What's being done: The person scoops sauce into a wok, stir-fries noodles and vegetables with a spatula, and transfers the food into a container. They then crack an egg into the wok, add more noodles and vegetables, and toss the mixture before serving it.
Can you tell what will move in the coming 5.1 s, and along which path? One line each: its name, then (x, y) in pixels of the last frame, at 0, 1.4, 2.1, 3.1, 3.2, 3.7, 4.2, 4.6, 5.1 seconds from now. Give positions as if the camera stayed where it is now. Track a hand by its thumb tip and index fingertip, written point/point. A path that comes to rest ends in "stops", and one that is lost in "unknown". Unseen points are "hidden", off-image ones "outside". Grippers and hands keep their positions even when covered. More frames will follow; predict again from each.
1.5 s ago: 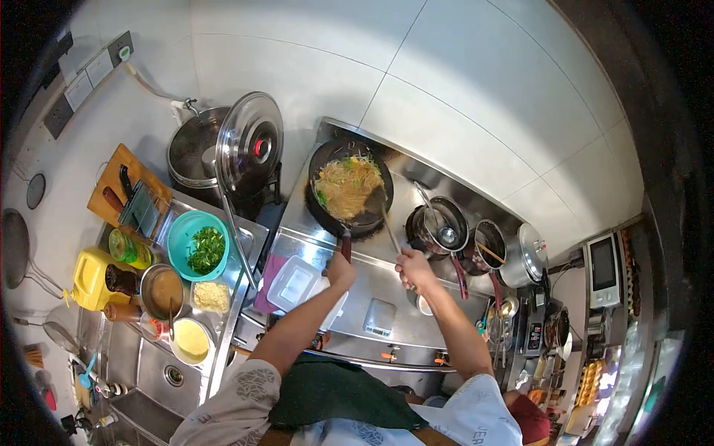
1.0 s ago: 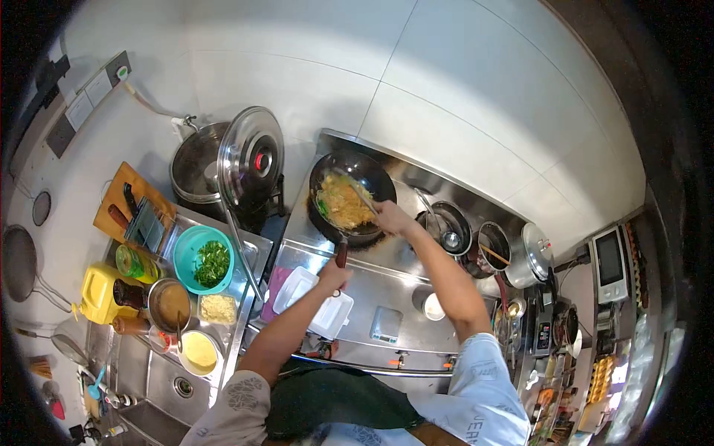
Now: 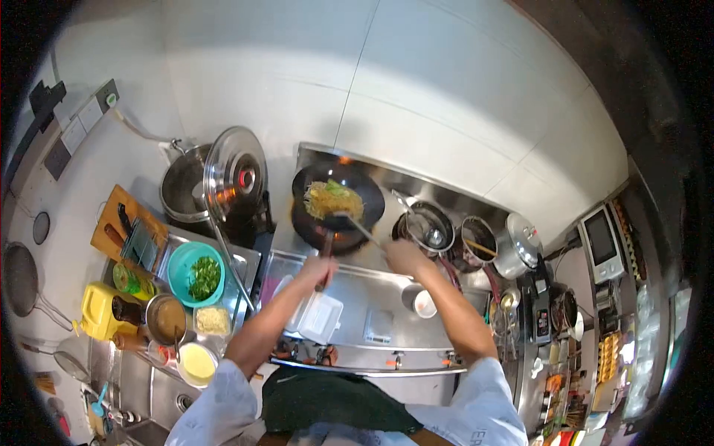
long metal spatula: (367, 233) (353, 219) (350, 220) (356, 239) (354, 227) (342, 235) (354, 239) (349, 217) (377, 212)
left hand: (336, 266)/(329, 276) (329, 276)/(324, 275) (330, 275)/(325, 274) (334, 276)/(327, 274) (335, 276)/(328, 274) (324, 270)/(323, 275) (309, 361)/(312, 356) (313, 363)/(312, 359) (315, 350)/(310, 352)
right hand: (392, 258)/(386, 253) (364, 256)/(365, 256) (362, 252)/(364, 250) (379, 259)/(378, 255) (374, 256)/(374, 254) (363, 252)/(362, 249) (379, 261)/(377, 255) (358, 243)/(359, 238) (387, 215)/(388, 218)

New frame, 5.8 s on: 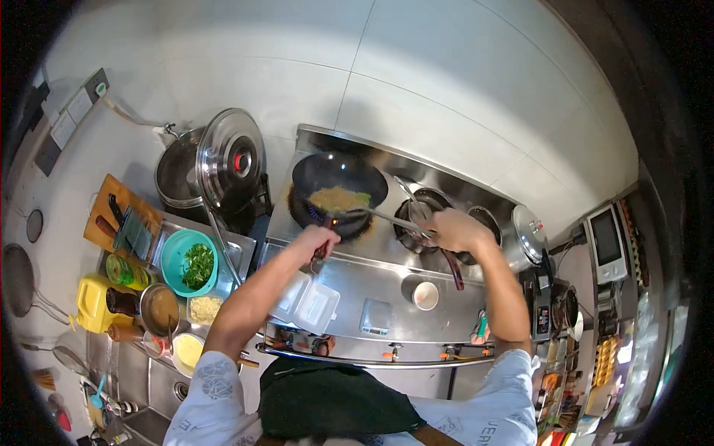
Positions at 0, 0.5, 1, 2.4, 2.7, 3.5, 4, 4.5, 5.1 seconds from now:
long metal spatula: (389, 219) (390, 228) (352, 196) (367, 201) (351, 212) (358, 198) (378, 221) (400, 193) (366, 191)
white clamshell takeout container: (303, 302) (303, 302) (303, 302) (303, 302) (303, 302) (303, 302) (322, 301) (326, 301) (327, 302)
left hand: (339, 238)/(331, 245) (328, 263)/(321, 265) (313, 274)/(309, 269) (325, 270)/(320, 269) (327, 266)/(325, 265) (290, 322)/(294, 331) (326, 321)/(330, 327) (301, 265)/(306, 271) (337, 265)/(331, 268)
right hand: (434, 237)/(419, 226) (432, 247)/(429, 243) (392, 209)/(385, 206) (388, 213)/(384, 216) (383, 243)/(381, 232) (370, 219)/(367, 207) (418, 244)/(403, 230) (429, 198)/(427, 200) (393, 224)/(390, 213)

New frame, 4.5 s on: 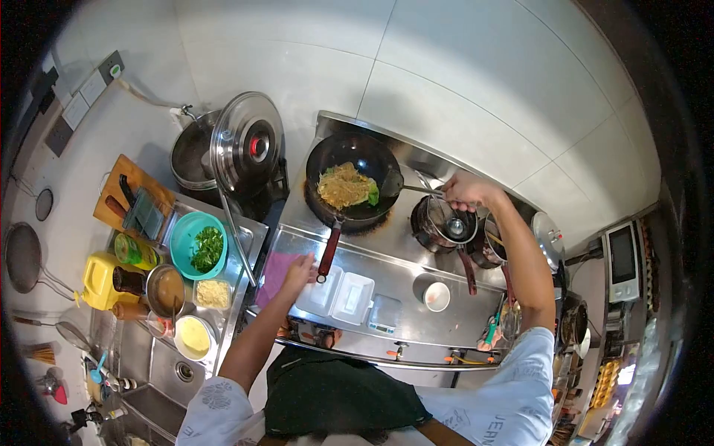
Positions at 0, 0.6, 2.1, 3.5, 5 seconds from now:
black wok with red handle: (353, 182) (358, 182) (356, 197) (325, 241) (303, 243)
long metal spatula: (419, 190) (385, 185) (380, 229) (426, 368) (383, 371)
left hand: (311, 255)/(316, 263) (349, 259)/(342, 261) (328, 283)/(325, 284) (283, 313)/(281, 313) (264, 311)/(262, 314)
right hand: (449, 198)/(447, 200) (409, 221)/(408, 209) (398, 265)/(400, 255) (428, 438)/(439, 419) (393, 418)/(400, 407)

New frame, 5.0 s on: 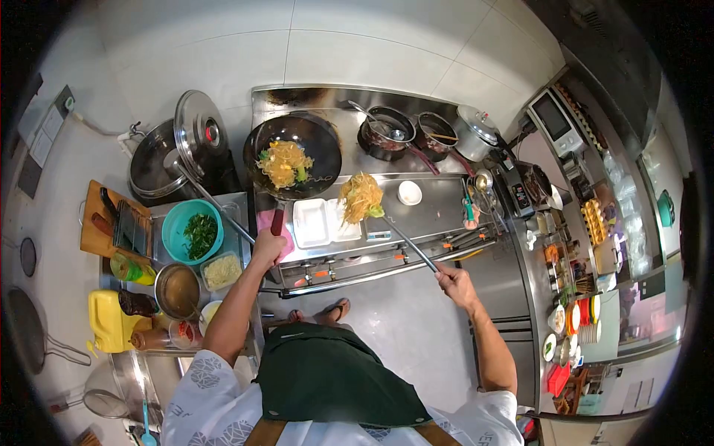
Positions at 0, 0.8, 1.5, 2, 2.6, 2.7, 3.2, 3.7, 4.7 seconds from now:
long metal spatula: (404, 239) (390, 233) (365, 210) (384, 252) (366, 256) (363, 252) (372, 258) (380, 267) (368, 252)
right hand: (438, 274)/(436, 265) (419, 248)/(416, 242) (381, 215)/(382, 214) (394, 303)/(398, 288) (374, 306)/(379, 291) (373, 308)/(377, 294) (381, 315)/(386, 300) (383, 315)/(389, 305) (379, 302)/(383, 288)

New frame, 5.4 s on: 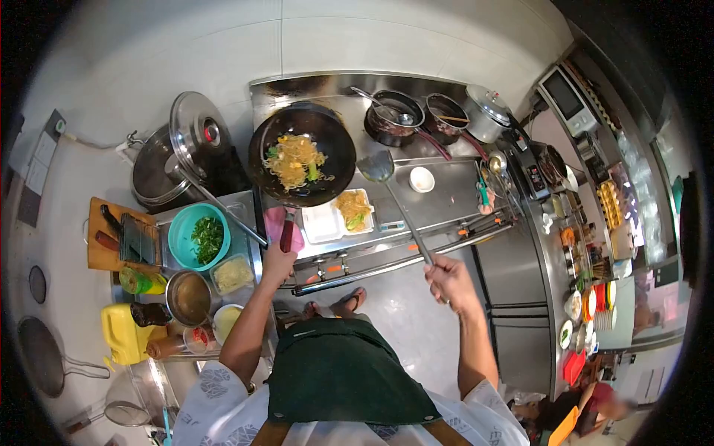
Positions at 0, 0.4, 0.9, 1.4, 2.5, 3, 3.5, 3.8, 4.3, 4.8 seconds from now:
black wok with red handle: (302, 159) (321, 165) (321, 170) (329, 176) (313, 167) (281, 154) (279, 160) (283, 167) (284, 164) (285, 159)
long metal spatula: (403, 214) (372, 165) (392, 175) (365, 202) (407, 189) (410, 235) (399, 224) (397, 203) (396, 201) (391, 237)
left hand: (293, 254)/(291, 253) (304, 265)/(299, 263) (297, 266)/(292, 261) (292, 273)/(287, 267) (291, 258)/(288, 258) (270, 243)/(267, 242) (269, 253)/(269, 254) (275, 260)/(274, 260) stops
right hand: (428, 268)/(423, 260) (410, 186)/(403, 180) (440, 186)/(438, 186) (407, 229)/(403, 224) (459, 234)/(452, 227) (452, 270)/(448, 265) (438, 233)/(440, 226) (431, 195)/(435, 194) (436, 190)/(436, 188) (418, 291)/(418, 278)

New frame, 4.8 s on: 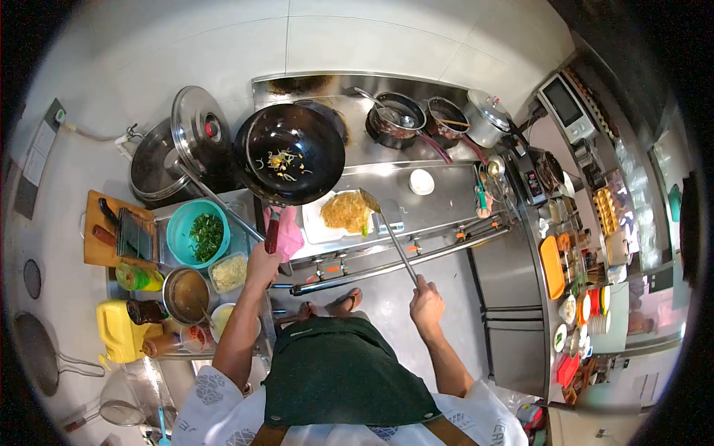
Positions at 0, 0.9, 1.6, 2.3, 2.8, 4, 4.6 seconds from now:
black wok with red handle: (289, 157) (299, 156) (297, 155) (317, 158) (307, 152) (307, 147) (305, 141)
long metal spatula: (393, 239) (394, 252) (396, 230) (342, 156) (338, 154) (368, 197) (372, 207)
left hand: (279, 256)/(278, 255) (286, 251)/(283, 251) (286, 252)/(282, 252) (292, 257)/(288, 255) (280, 251)/(274, 247) (261, 248)/(258, 243) (264, 241)/(261, 234)
right hand: (418, 292)/(418, 280) (416, 304)/(417, 291) (415, 282)/(419, 268) (385, 183)/(381, 175) (386, 195)/(379, 175) (410, 233)/(397, 211) (403, 252)/(403, 240)

